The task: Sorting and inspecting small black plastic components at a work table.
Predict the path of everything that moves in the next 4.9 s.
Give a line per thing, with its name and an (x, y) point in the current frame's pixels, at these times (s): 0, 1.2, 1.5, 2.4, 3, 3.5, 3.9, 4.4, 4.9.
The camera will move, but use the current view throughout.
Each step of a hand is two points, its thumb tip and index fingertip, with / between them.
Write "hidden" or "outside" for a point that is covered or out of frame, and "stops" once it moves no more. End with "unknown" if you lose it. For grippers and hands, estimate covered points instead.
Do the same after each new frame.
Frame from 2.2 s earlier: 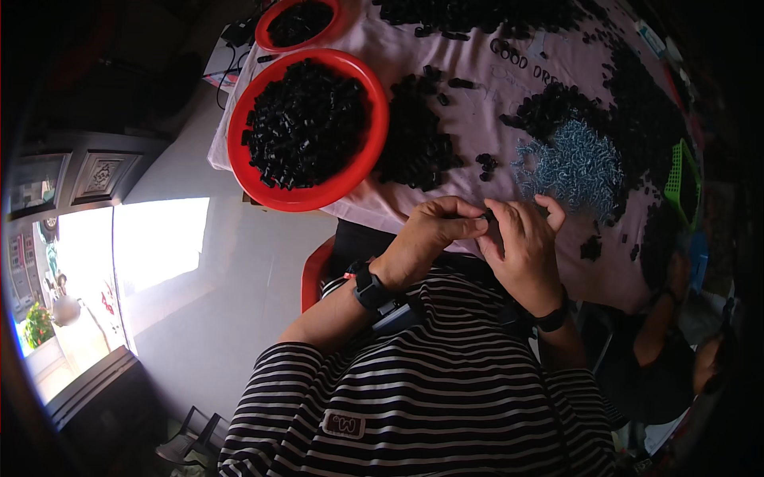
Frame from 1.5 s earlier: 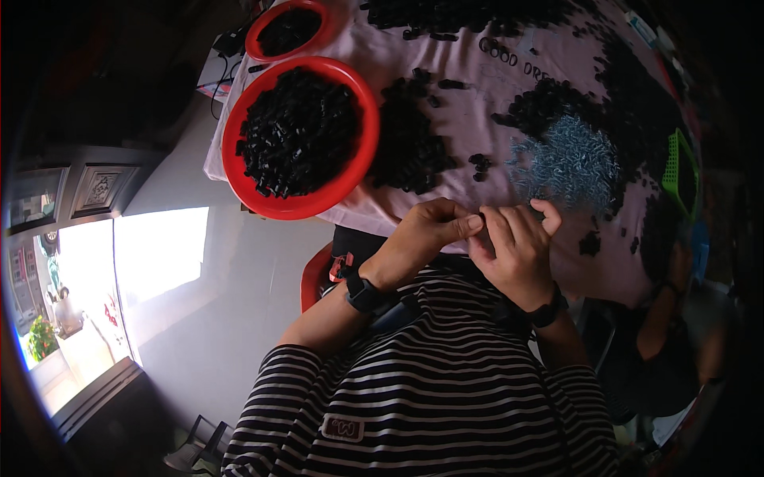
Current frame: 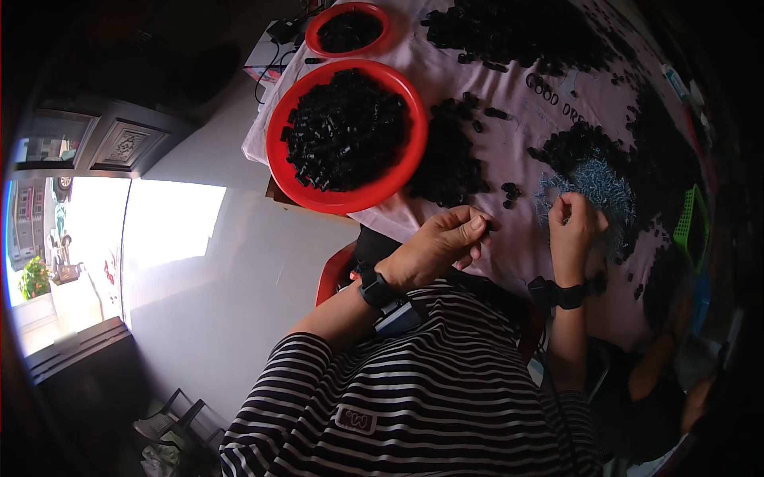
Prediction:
small black plastic clip: hidden hidden (503, 227) (502, 242) (506, 241) (502, 242) (504, 240) (497, 239) (497, 241)
small metal spring: hidden hidden (544, 215) (530, 228) (513, 241) hidden hidden hidden hidden
left hand: (474, 212)/(490, 223) (471, 211)/(470, 197) (495, 230)/(505, 223) (500, 246)/(511, 236) (498, 245)/(503, 231) (499, 248)/(503, 236) (499, 247)/(502, 237) (495, 245)/(496, 235) (495, 248)/(495, 239)
right hand: (558, 201)/(563, 200) (551, 218)/(555, 211) (546, 221)/(548, 213) (530, 233)/(535, 225) (520, 242)/(520, 234) (514, 243)/(516, 234) (515, 241)/(515, 234) (515, 232)/(516, 222) (505, 210)/(510, 203)

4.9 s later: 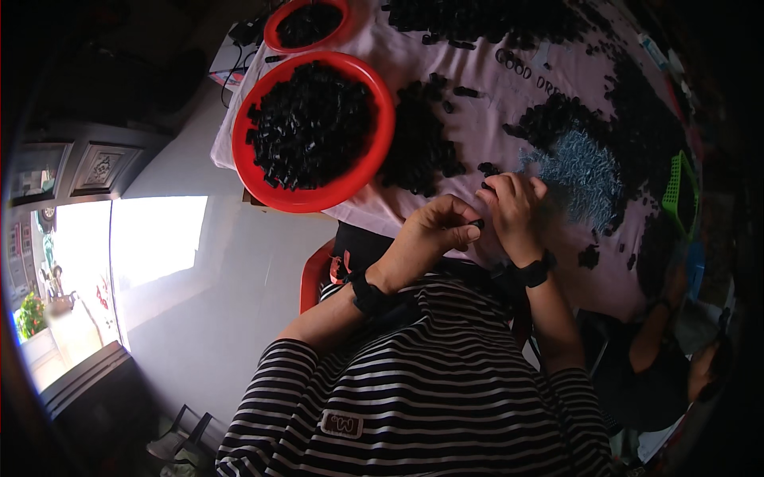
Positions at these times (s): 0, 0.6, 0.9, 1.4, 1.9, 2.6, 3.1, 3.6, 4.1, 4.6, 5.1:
left hand: (476, 232)/(476, 222) (470, 223)/(475, 217) (477, 229)/(479, 221) (475, 230)/(475, 223) (476, 228)/(479, 231) (475, 226)/(476, 242) (472, 231)/(473, 237) (472, 238)/(472, 248) (466, 231)/(469, 228) (465, 226)/(471, 238) (463, 178)/(461, 167)
right hand: (483, 191)/(489, 183) (506, 197)/(506, 191) (496, 215)/(496, 209) (483, 235)/(489, 209) (476, 242)/(484, 217) (475, 244)/(485, 221) (470, 247)/(480, 223) (466, 255)/(477, 238) (529, 209)/(532, 198) (516, 203)/(523, 202) (535, 202)/(535, 189)

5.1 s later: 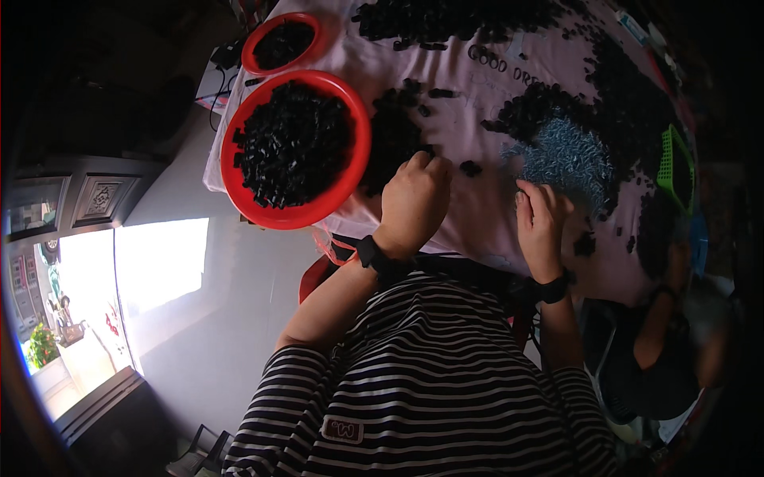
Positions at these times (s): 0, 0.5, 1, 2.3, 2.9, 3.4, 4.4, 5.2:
left hand: (447, 178)/(444, 167) (457, 192)/(449, 182) (467, 229)/(467, 235) (459, 226)/(468, 220) (466, 227)/(469, 221) (472, 234)/(473, 226) (462, 233)/(464, 224) (466, 234)/(466, 225)
right hand: (523, 194)/(521, 181) (519, 200)/(522, 186) (506, 202)/(511, 200) (492, 221)/(493, 212) (490, 224)/(487, 216) (487, 228)/(482, 219) (486, 191)/(465, 166) (473, 222)/(473, 215)

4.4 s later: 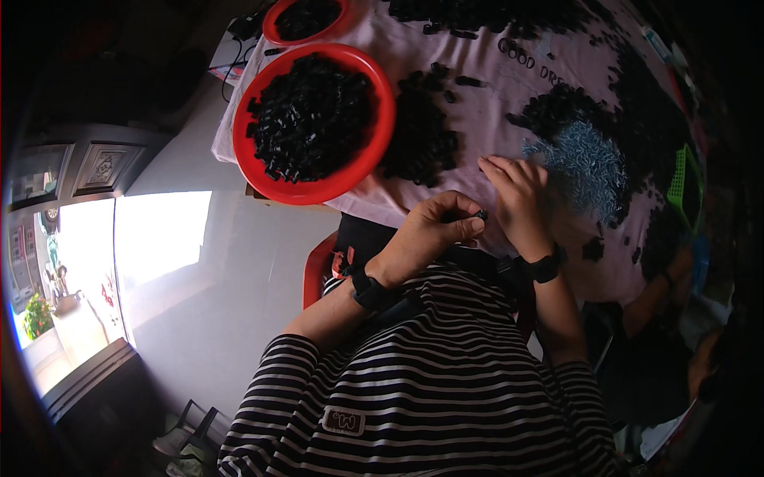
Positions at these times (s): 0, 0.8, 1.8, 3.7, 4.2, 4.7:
small black plastic clip: (480, 216) (483, 216) (478, 217) (488, 219) (485, 224) (481, 243)
left hand: (479, 224)/(480, 215) (483, 225)/(482, 216) (478, 226)/(480, 215) (481, 222)/(482, 223) (482, 223)/(483, 227) (479, 232)/(474, 244)
right hand: (504, 184)/(486, 157) (491, 215)/(492, 207) (503, 181)/(500, 169) (484, 236)/(489, 206) (478, 239)/(487, 218) (474, 251)/(483, 239)

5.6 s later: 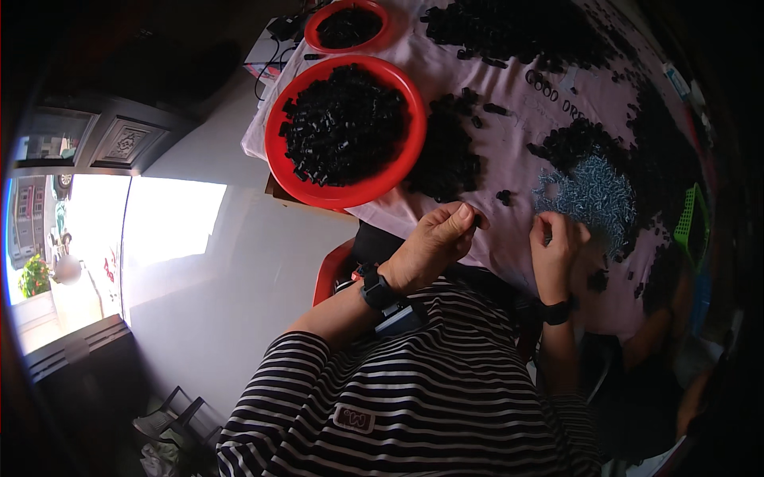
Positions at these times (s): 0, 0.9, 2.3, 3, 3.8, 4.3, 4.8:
small black plastic cap: hidden hidden hidden hidden (522, 215) (510, 226) (509, 228)
left hand: (467, 205)/(487, 222) (455, 197)/(449, 187) (495, 228)/(501, 232) (491, 224)/(498, 228) (488, 224)/(499, 225) (494, 225)/(499, 230) (496, 226)/(501, 231)
right hand: (539, 219)/(542, 217) (536, 213)/(538, 210) (511, 229)/(512, 220) (506, 234)/(505, 213) (526, 218)/(526, 207) (513, 224)/(516, 217) (506, 240)/(511, 220)

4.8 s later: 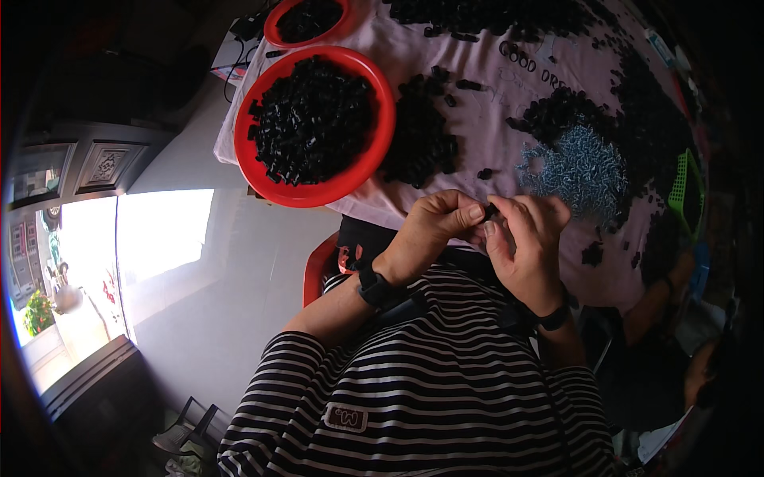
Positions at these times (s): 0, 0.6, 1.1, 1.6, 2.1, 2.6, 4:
left hand: (479, 209)/(485, 213) (485, 215)/(486, 220) (483, 232)/(477, 244) (471, 218)/(472, 222) (472, 220)/(477, 218) (451, 179)/(450, 168) (486, 212)/(491, 215)
right hand: (492, 222)/(494, 202) (486, 233)/(493, 203) (478, 246)/(490, 241) (527, 192)/(529, 188) (527, 188)/(528, 181) (526, 195)/(529, 189) (504, 216)/(503, 206)

